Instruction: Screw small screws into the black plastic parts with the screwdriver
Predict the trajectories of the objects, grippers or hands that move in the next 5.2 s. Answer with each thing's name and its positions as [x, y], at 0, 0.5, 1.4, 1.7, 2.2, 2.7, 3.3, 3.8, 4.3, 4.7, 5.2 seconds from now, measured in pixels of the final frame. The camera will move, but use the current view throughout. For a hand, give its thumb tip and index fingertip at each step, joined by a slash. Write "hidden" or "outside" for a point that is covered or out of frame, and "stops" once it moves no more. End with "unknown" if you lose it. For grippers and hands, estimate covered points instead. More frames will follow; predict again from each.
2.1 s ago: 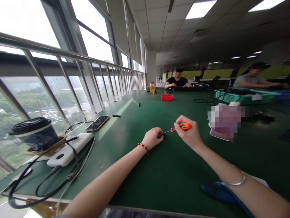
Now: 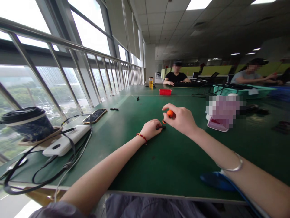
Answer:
orange and black screwdriver: [168, 116] [175, 119] [174, 120] [174, 120] [175, 122] [173, 122] [173, 121] [171, 118] stops
right hand: [165, 114]/[165, 113] [171, 117]/[171, 113] [171, 119]/[171, 113] [170, 117]/[173, 116] [168, 119]/[171, 116] [168, 120]/[170, 114] [168, 120]/[170, 114] [169, 121]/[171, 111] stops

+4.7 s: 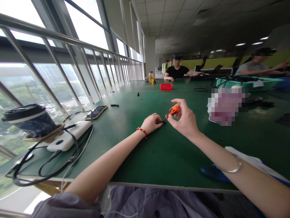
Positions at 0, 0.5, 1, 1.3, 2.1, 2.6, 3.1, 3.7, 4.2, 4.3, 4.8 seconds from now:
orange and black screwdriver: [171, 112] [171, 112] [174, 117] [171, 111] [173, 118] [171, 114] [169, 119] [170, 120] [169, 121] [169, 121] [169, 119]
right hand: [168, 115]/[171, 104] [168, 115]/[171, 104] [168, 114]/[172, 105] [170, 115]/[172, 105] [168, 116]/[168, 117] [173, 115]/[168, 114] [167, 122]/[165, 120] [167, 123]/[165, 121] [166, 125]/[165, 123] [166, 125]/[165, 123] [166, 122]/[165, 121]

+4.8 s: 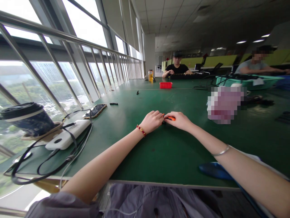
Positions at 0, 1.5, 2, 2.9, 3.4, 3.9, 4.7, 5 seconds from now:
orange and black screwdriver: [169, 117] [174, 116] [174, 116] [174, 116] [174, 116] [174, 111] [180, 108] [179, 108]
small black plastic part: [164, 122] [161, 122] [121, 112] [121, 115] [121, 115] [122, 115] [160, 121] [160, 121]
left hand: [164, 121]/[162, 121] [162, 124]/[162, 124] [123, 114]/[121, 114] [123, 115]/[120, 115] [123, 115]/[120, 115] [125, 116]/[123, 116] [161, 123]/[161, 122] [161, 124]/[161, 122]
right hand: [166, 121]/[164, 119] [172, 120]/[171, 118] [172, 120]/[170, 119] [172, 120]/[171, 119] [172, 120]/[171, 119] [174, 115]/[171, 111] [177, 105]/[181, 106] [176, 105]/[181, 107]

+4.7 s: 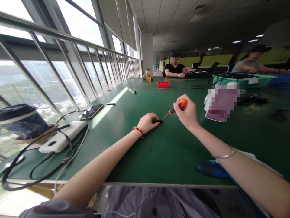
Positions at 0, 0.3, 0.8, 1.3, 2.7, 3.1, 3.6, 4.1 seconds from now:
right hand: [174, 104]/[178, 106] [173, 105]/[178, 106] [173, 103]/[178, 105] [172, 105]/[176, 101] [175, 102]/[177, 103] [174, 102]/[177, 103] [172, 104]/[174, 105] [170, 107]/[172, 105]

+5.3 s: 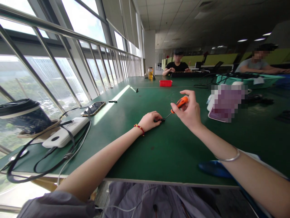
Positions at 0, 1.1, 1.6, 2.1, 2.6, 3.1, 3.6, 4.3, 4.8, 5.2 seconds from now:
right hand: [172, 105]/[179, 96] [176, 100]/[180, 96] [178, 99]/[181, 98] stops

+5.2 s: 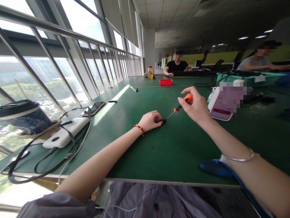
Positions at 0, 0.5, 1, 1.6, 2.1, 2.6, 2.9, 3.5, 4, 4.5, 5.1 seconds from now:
right hand: [180, 99]/[182, 97] [179, 99]/[181, 100] [179, 102]/[181, 96] [175, 103]/[180, 94] [175, 103]/[179, 96] [173, 102]/[180, 93] [175, 103]/[177, 96] [174, 103]/[179, 96] [173, 105]/[176, 102] [173, 107]/[175, 110] [171, 105]/[175, 110]

